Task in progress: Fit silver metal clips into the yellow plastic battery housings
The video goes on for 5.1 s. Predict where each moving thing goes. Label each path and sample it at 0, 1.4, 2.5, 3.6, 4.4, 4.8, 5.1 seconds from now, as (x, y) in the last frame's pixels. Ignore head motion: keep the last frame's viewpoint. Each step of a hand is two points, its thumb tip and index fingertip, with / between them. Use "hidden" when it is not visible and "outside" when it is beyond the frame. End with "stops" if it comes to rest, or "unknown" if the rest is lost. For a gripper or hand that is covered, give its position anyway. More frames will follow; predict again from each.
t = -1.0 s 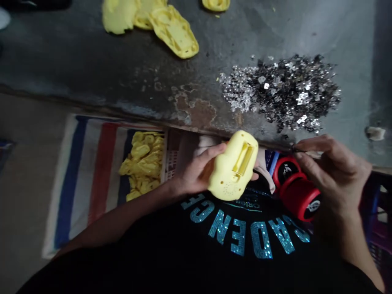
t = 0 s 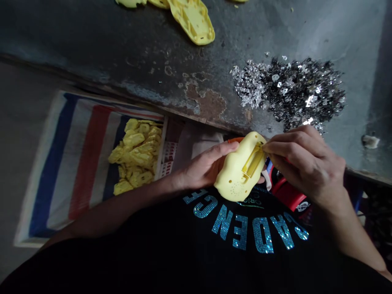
yellow plastic battery housing: (241, 167) (245, 168) (195, 131) (213, 131) (237, 153) (237, 154) (240, 152)
left hand: (242, 141)/(264, 143) (249, 153)/(258, 136) (192, 155)/(201, 108) (196, 116)/(231, 121) (225, 130)/(257, 141) (228, 132)/(258, 139) (233, 141)/(250, 134)
right hand: (267, 153)/(262, 150) (261, 156)/(259, 144) (256, 128)/(252, 125) (257, 127)/(255, 127) (254, 147)/(248, 147) (253, 152)/(243, 148) (256, 147)/(251, 130)

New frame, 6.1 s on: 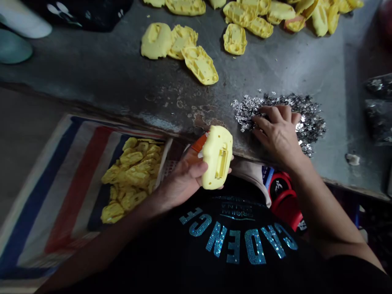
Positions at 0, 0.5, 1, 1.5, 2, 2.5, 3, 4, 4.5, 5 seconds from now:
yellow plastic battery housing: (216, 158) (220, 154) (229, 162) (238, 175) (241, 177) (240, 176) (239, 174) hidden hidden hidden
yellow plastic battery housing: (200, 65) (200, 65) (200, 65) (200, 65) (200, 65) (200, 65) (200, 65) (203, 59) (235, 172) (238, 190)
left hand: (209, 162)/(221, 141) (216, 156)/(225, 142) (221, 164)/(232, 145) (230, 169)/(248, 157) (231, 174)/(247, 157) (231, 168)/(249, 159) (240, 188)/(242, 164) (140, 168)/(137, 153) (227, 201)/(238, 144) (229, 182)/(237, 180)
right hand: (256, 127)/(251, 123) (263, 146)/(261, 147) (255, 146)/(257, 152) (250, 165)/(253, 167) (250, 166)/(253, 167) (255, 168)/(252, 166) (243, 171)/(241, 149) (202, 69)/(213, 76) (251, 182)/(243, 178) (271, 174)/(270, 169)

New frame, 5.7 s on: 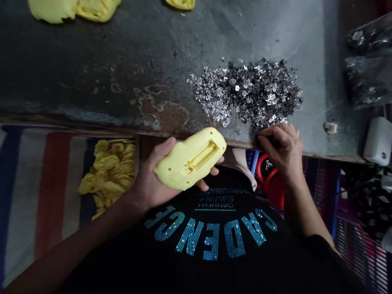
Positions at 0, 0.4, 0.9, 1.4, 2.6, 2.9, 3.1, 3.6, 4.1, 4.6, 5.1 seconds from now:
yellow plastic battery housing: (190, 159) (202, 162) (202, 161) (197, 162) (197, 182) (198, 182) (196, 185) (191, 189) (200, 188) (214, 192) (196, 150)
left hand: (177, 136)/(215, 145) (188, 138)/(221, 147) (189, 137)/(222, 145) (187, 139)/(220, 147) (196, 156)/(231, 145) (196, 156)/(232, 146) (194, 156)/(232, 145) (190, 158)/(230, 148) (213, 183)/(224, 148) (202, 188)/(222, 159) (194, 173)/(198, 127)
right hand: (260, 136)/(259, 138) (260, 131)/(254, 131) (258, 130)/(258, 129) (253, 131)/(256, 132) (233, 158)/(222, 156) (237, 155)/(229, 154) (238, 154)/(228, 155) (238, 157)/(223, 155) (223, 167)/(226, 151) (230, 165)/(235, 153) (267, 141)/(260, 139)

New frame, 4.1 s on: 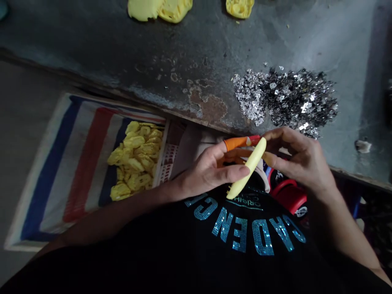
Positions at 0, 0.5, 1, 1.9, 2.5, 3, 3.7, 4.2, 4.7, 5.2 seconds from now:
yellow plastic battery housing: (247, 168) (252, 175) (235, 135) (246, 151) (247, 158) (248, 159) (245, 160) (247, 157) (250, 162) (227, 139)
left hand: (252, 169)/(258, 142) (239, 172)/(254, 152) (236, 157)/(238, 120) (242, 136)/(264, 142) (243, 139)/(264, 152) (240, 140)/(266, 153) (235, 140)/(266, 154) (237, 146)/(255, 143) (248, 179)/(254, 159) (215, 150)/(222, 134)
right hand: (256, 159)/(260, 146) (260, 160)/(265, 150) (296, 145)/(288, 143) (278, 153)/(279, 152) (262, 156)/(256, 156) (265, 155)/(258, 153) (265, 156)/(255, 152) (260, 157)/(262, 131) (255, 157)/(260, 133) (261, 129)/(260, 114)

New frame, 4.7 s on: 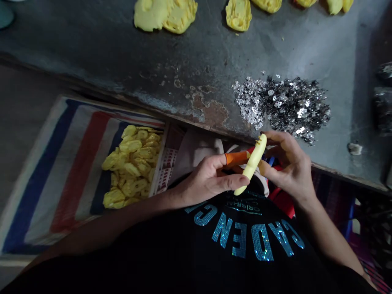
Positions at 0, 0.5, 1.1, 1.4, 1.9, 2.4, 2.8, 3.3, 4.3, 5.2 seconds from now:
yellow plastic battery housing: (251, 164) (230, 142) (217, 132) (223, 140) (240, 158) (241, 160) (242, 159) (243, 158) hidden hidden
yellow plastic battery housing: (238, 15) (238, 15) (238, 15) (238, 15) (238, 15) (238, 15) (238, 15) (238, 15) (238, 15) (250, 154)
left hand: (251, 181)/(255, 161) (219, 152)/(224, 137) (209, 135)/(222, 123) (214, 140)/(225, 125) (231, 154)/(248, 143) (231, 155)/(250, 146) (233, 156)/(246, 151) (236, 162)/(244, 139) unknown
right hand: (256, 160)/(260, 137) (261, 133)/(260, 119) (260, 132)/(261, 132) (259, 125)/(260, 133) (247, 142)/(249, 146) (251, 146)/(251, 149) (251, 147)/(249, 147) (249, 154)/(246, 127) (222, 38)/(225, 24) (217, 195)/(211, 195)

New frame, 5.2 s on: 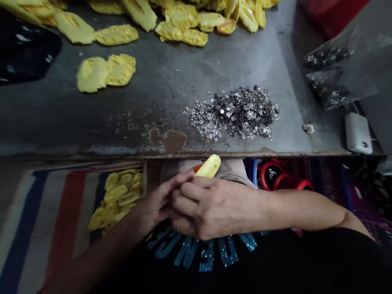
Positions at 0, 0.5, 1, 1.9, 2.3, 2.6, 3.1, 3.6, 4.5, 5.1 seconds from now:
yellow plastic battery housing: (207, 170) (208, 164) (215, 166) (207, 183) (210, 184) (210, 184) (210, 185) (209, 186) (206, 182) (206, 184)
small silver metal clip: hidden hidden (262, 142) (221, 157) (224, 160) (223, 161) hidden hidden hidden hidden
right hand: (178, 221)/(180, 222) (271, 140)/(271, 139) (263, 144)/(263, 144) (230, 160)/(221, 161) (232, 162)/(221, 162) (233, 165)/(217, 163) (233, 165)/(218, 162) (236, 166)/(218, 163) (234, 162)/(219, 161) (232, 163)/(220, 166)

